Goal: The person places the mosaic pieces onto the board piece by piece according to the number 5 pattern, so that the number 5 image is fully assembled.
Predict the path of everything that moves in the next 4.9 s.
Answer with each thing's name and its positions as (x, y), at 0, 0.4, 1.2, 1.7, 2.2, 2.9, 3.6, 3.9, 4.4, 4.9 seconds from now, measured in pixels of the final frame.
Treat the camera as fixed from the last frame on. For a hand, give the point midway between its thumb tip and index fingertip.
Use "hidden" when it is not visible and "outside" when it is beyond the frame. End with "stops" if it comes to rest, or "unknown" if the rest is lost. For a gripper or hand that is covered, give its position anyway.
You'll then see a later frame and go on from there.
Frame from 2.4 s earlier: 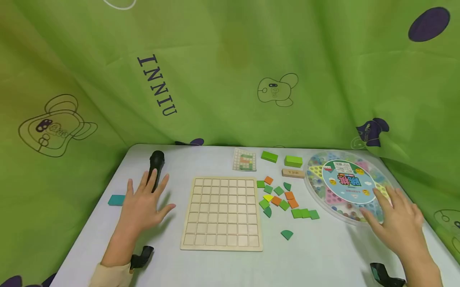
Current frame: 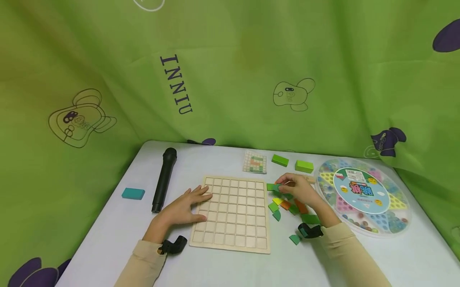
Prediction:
dark green quarter-circle tile: (276, 187) (234, 188) (224, 191) stops
orange square tile: (279, 184) (279, 184) (279, 184) (279, 184) (279, 184) (279, 182) (228, 192) (225, 197) stops
right hand: (277, 187) (236, 188) (224, 190) (233, 183) (276, 180) (279, 183) (227, 194) (223, 198) (223, 200) (254, 196)

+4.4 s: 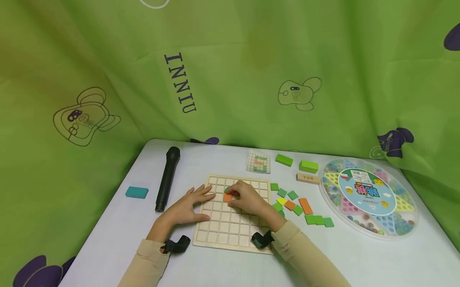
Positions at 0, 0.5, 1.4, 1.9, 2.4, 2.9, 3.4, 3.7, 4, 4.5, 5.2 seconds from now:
orange square tile: (290, 205) (289, 204) (289, 202) (252, 201) (227, 206) stops
right hand: (226, 200) (258, 196) (289, 203) (251, 203) (226, 206) (225, 207) (252, 199) (295, 196) (311, 198) (308, 201) (299, 197)

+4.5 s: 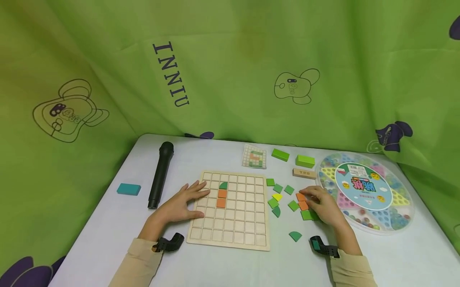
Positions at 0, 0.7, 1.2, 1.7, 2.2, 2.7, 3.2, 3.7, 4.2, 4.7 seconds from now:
orange square tile: (300, 197) (294, 192) (250, 198) (231, 203) stops
orange square tile: (303, 205) (303, 205) (303, 205) (303, 205) (303, 205) (303, 205) (303, 205) (300, 203) (301, 203) (297, 197)
right hand: (305, 197) (296, 193) (251, 200) (231, 205) (234, 203) (289, 197) (304, 202) (301, 203) (302, 203) (299, 199)

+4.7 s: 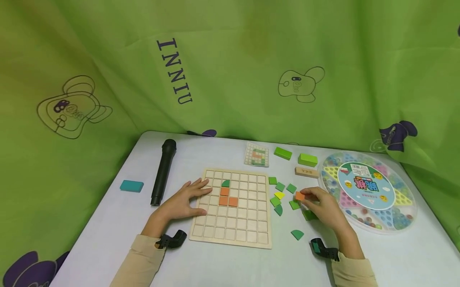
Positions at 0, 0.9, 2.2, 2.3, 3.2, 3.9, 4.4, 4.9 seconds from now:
orange square tile: (300, 196) (243, 203) stops
light green square tile: (272, 181) (272, 181) (273, 181) (272, 180) (234, 184) stops
right hand: (301, 198) (242, 205) (273, 181) (271, 180) (233, 185) (259, 180) (281, 186) (276, 183)

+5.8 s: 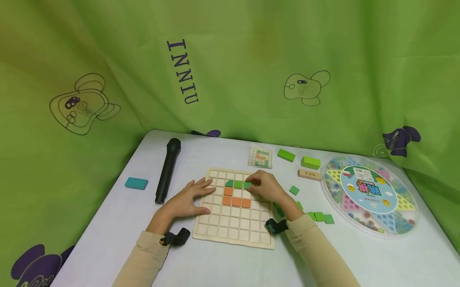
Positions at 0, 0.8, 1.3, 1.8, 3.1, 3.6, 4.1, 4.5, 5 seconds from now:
dark green square tile: (294, 191) (294, 190) (294, 190) (288, 187) (256, 187) stops
yellow quarter-circle tile: (282, 197) (282, 197) (282, 197) (282, 197) hidden (281, 196) (283, 196) (281, 197) (260, 203)
right hand: (246, 186) (278, 184) (296, 191) (289, 188) (270, 183) (281, 196) (282, 196) (280, 197) (258, 203)

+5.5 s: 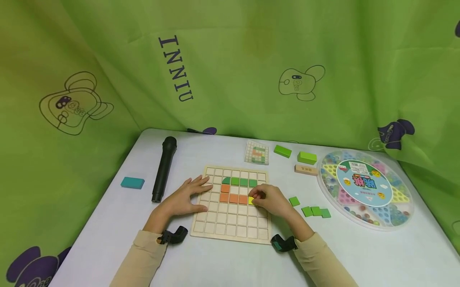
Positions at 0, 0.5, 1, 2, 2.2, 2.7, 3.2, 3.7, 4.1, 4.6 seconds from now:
light green square tile: (294, 202) (294, 201) (294, 201) (272, 204) (260, 208) (252, 210) stops
light green square tile: (275, 199) (275, 199) (275, 199) (275, 199) (275, 199) (275, 199) (275, 199) (275, 199) (277, 197) (266, 212)
right hand: (250, 200) (272, 194) (291, 201) (270, 206) (258, 210) (250, 212) (266, 202) (278, 197) (279, 198) (269, 214)

